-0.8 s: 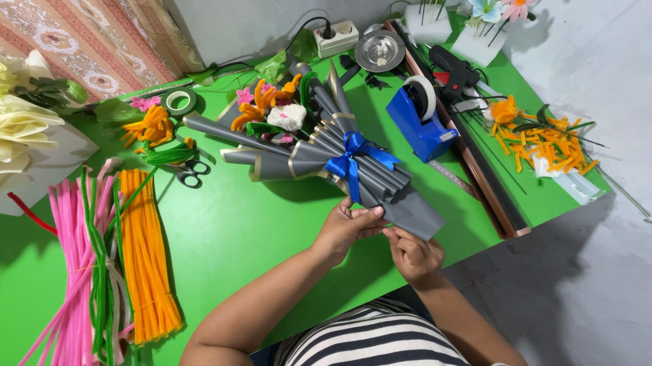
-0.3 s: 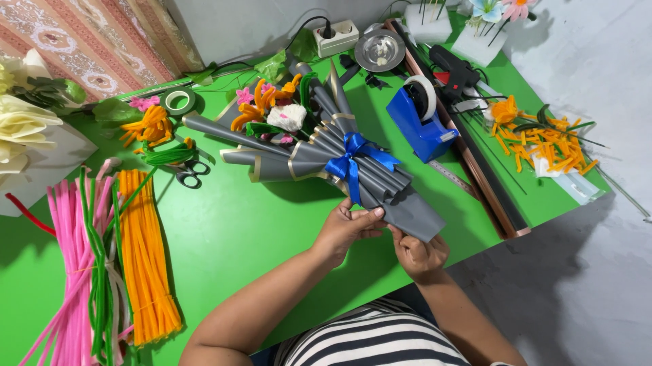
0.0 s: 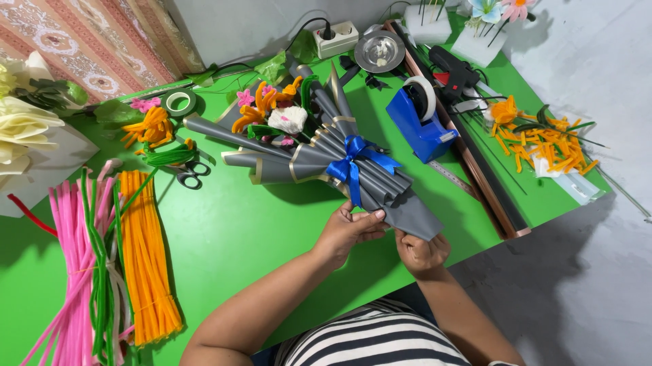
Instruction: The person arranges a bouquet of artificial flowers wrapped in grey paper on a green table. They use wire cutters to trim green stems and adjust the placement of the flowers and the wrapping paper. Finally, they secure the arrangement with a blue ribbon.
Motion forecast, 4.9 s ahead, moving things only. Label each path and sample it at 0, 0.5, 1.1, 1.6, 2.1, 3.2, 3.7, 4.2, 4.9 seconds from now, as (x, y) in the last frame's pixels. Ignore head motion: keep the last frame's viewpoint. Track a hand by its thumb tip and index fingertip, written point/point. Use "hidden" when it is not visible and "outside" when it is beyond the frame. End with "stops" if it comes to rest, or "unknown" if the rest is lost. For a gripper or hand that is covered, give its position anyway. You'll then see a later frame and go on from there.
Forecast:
flower bouquet in grey paper with blue ribbon: (314, 146) (314, 148) (314, 150) (315, 152) (315, 152) (304, 155) (291, 170) (298, 171) (293, 169)
left hand: (384, 213)/(373, 203) (381, 214)/(370, 204) (376, 220)/(351, 200) (378, 224)/(369, 210) (378, 224)/(364, 214) (358, 239)/(343, 213) (332, 269)/(316, 233) (315, 288)/(304, 249) (299, 199)/(264, 200)
right hand: (394, 225)/(404, 244) (401, 236)/(412, 262) (410, 244)/(417, 223) (400, 252)/(393, 228) (398, 251)/(395, 228) (416, 259)/(405, 255) (348, 271)/(352, 239) (364, 257)/(366, 227) (330, 197)/(334, 167)

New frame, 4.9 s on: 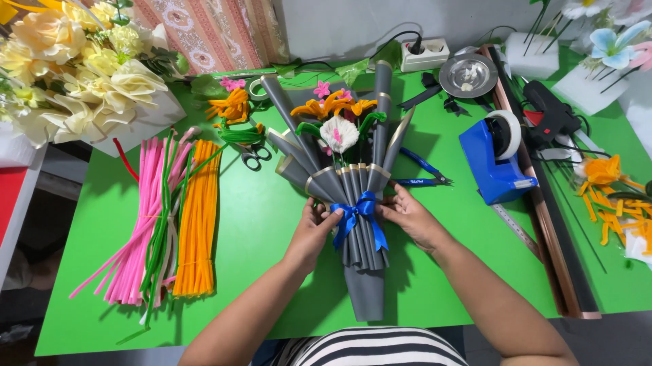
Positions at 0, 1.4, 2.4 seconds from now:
left hand: (347, 206)/(313, 197) (356, 225)/(348, 202) (340, 206)/(326, 196)
right hand: (377, 211)/(389, 182) (375, 235)/(377, 197) (374, 207)/(372, 193)

